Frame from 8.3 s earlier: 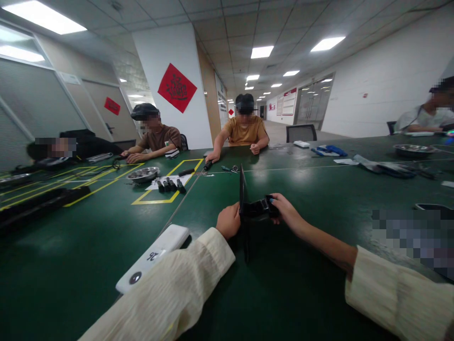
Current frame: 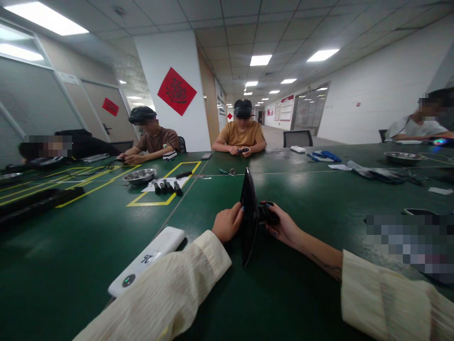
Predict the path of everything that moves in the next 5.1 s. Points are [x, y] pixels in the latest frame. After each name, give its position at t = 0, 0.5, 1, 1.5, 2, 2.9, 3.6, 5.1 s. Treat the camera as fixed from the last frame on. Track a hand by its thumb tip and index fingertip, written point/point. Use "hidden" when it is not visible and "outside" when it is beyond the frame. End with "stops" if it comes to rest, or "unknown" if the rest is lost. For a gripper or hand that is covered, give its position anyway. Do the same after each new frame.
left hand: [243, 210]/[242, 214] [243, 211]/[242, 218] [243, 211]/[240, 224] [244, 211]/[241, 223] [242, 208]/[237, 227] [241, 208]/[239, 227] [242, 208]/[238, 223] [241, 210]/[240, 220]

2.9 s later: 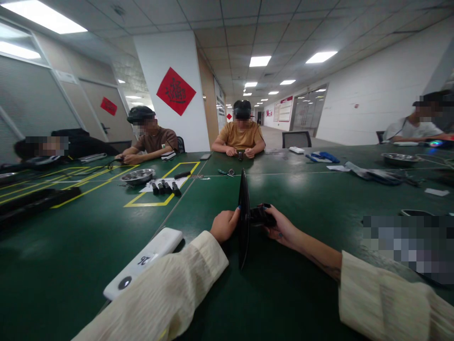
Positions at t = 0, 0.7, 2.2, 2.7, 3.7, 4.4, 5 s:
left hand: [240, 208]/[237, 227] [240, 209]/[236, 224] [240, 211]/[239, 220] [241, 210]/[240, 219] stops

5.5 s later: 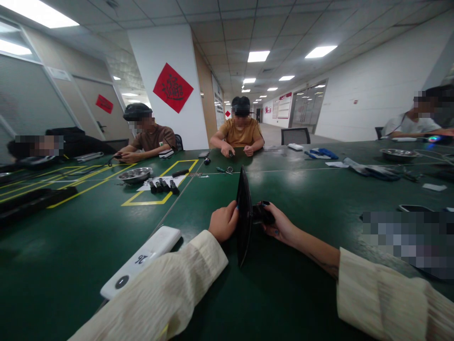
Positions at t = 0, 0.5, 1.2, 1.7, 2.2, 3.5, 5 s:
left hand: [237, 209]/[238, 209] [238, 209]/[239, 211] [238, 210]/[238, 219] [239, 209]/[238, 219] [239, 208]/[237, 222] [238, 208]/[239, 217] [237, 206]/[240, 212]

